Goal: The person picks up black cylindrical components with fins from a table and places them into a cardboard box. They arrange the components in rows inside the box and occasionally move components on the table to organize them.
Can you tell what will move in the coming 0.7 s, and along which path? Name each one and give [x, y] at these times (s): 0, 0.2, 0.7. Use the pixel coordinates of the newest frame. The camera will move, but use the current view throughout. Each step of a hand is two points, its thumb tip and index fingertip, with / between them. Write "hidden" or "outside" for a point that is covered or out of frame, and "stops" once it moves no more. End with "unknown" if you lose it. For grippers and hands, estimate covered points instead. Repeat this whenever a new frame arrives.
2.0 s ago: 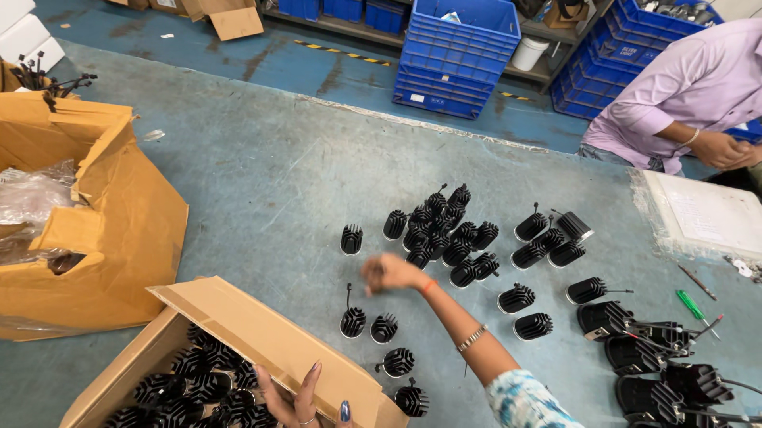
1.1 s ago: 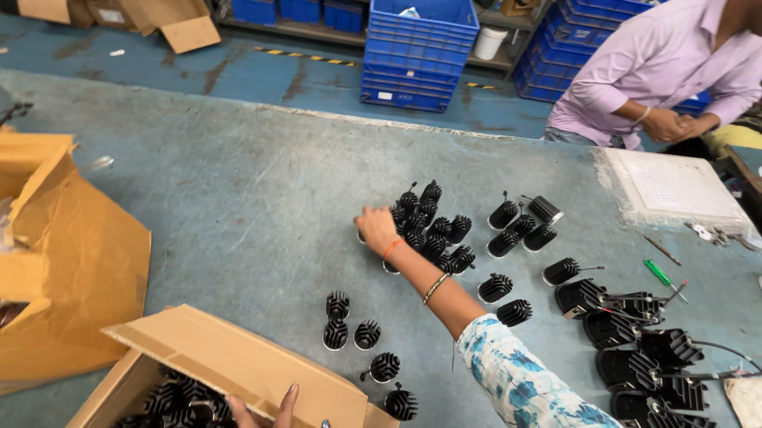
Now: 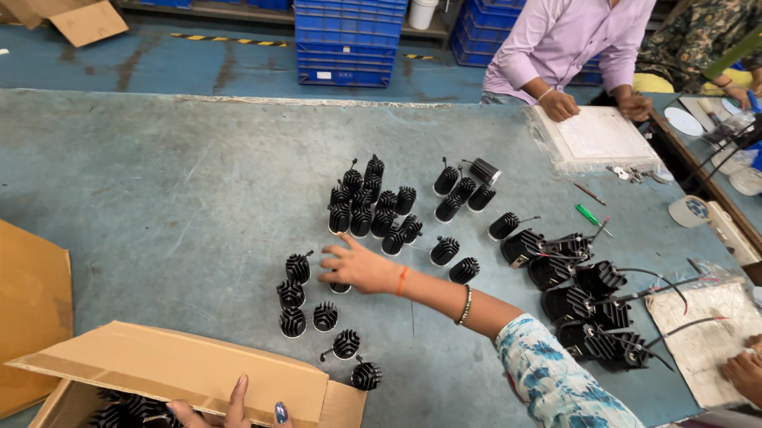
black finned cylinder: [394, 241] [389, 256] [375, 294]
left hand: [251, 400]/[230, 382] [271, 404]/[238, 385] [270, 404]/[239, 381]
right hand: [347, 278]/[327, 277] [379, 259]/[367, 247] [385, 303]/[370, 282]

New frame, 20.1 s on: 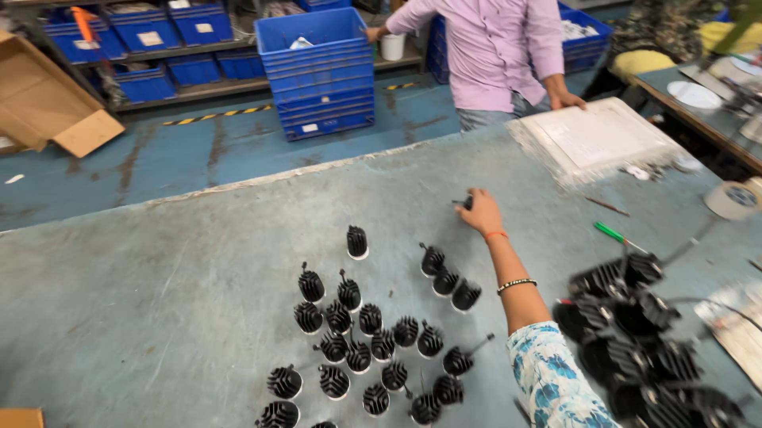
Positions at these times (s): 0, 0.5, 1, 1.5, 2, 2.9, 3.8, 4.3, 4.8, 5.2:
black finned cylinder: [470, 203] [426, 213] [387, 268] [389, 267] [377, 303] hidden outside outside outside outside
black finned cylinder: [357, 241] [357, 241] [360, 247] [363, 255] [325, 288] hidden outside stops
right hand: [453, 210]/[466, 192] [421, 220]/[421, 198] [367, 267]/[350, 231] [353, 273]/[350, 251] [324, 368]/[307, 340] outside outside outside outside/[449, 372] [415, 414]/[426, 354]

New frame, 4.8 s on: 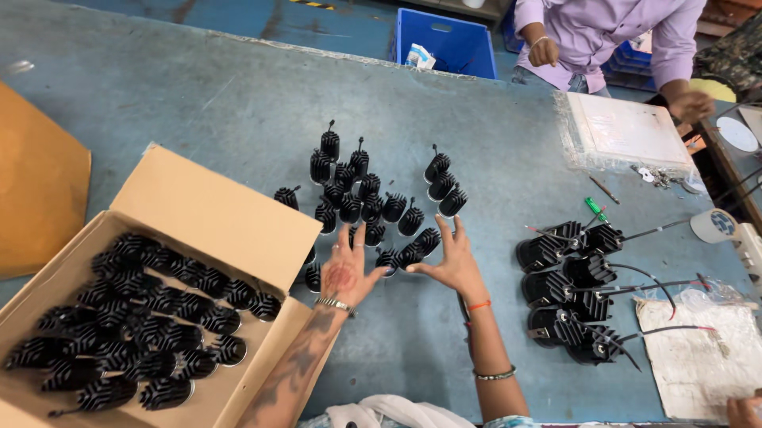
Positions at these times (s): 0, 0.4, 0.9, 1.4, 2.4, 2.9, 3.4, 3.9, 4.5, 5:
black finned cylinder: [426, 241] [427, 245] [428, 249] [430, 254] [418, 294] [418, 294] [418, 294] [418, 294] hidden hidden
black finned cylinder: [411, 221] [413, 224] hidden hidden [407, 238] [400, 240] [400, 240] [400, 240] hidden hidden
black finned cylinder: hidden hidden hidden [382, 253] [173, 377] [188, 381] [185, 408] [192, 398] [196, 385] [199, 375]
black finned cylinder: hidden hidden hidden [365, 276] [171, 422] [186, 423] outside [185, 425] hidden hidden
left hand: [386, 271]/[360, 225] [396, 235]/[385, 209] [383, 221]/[378, 212] [373, 234]/[374, 225] [139, 408]/[142, 385] outside/[172, 400] outside outside/[174, 397] [191, 419]/[208, 386] [175, 410]/[187, 374]
right hand: [408, 268]/[440, 214] [403, 234]/[428, 193] [395, 223]/[407, 228] [416, 228]/[430, 241] [380, 258]/[395, 235] [236, 364]/[218, 344] [209, 389]/[190, 411] [213, 397]/[186, 394] [224, 396]/[205, 377] [228, 369]/[216, 355]

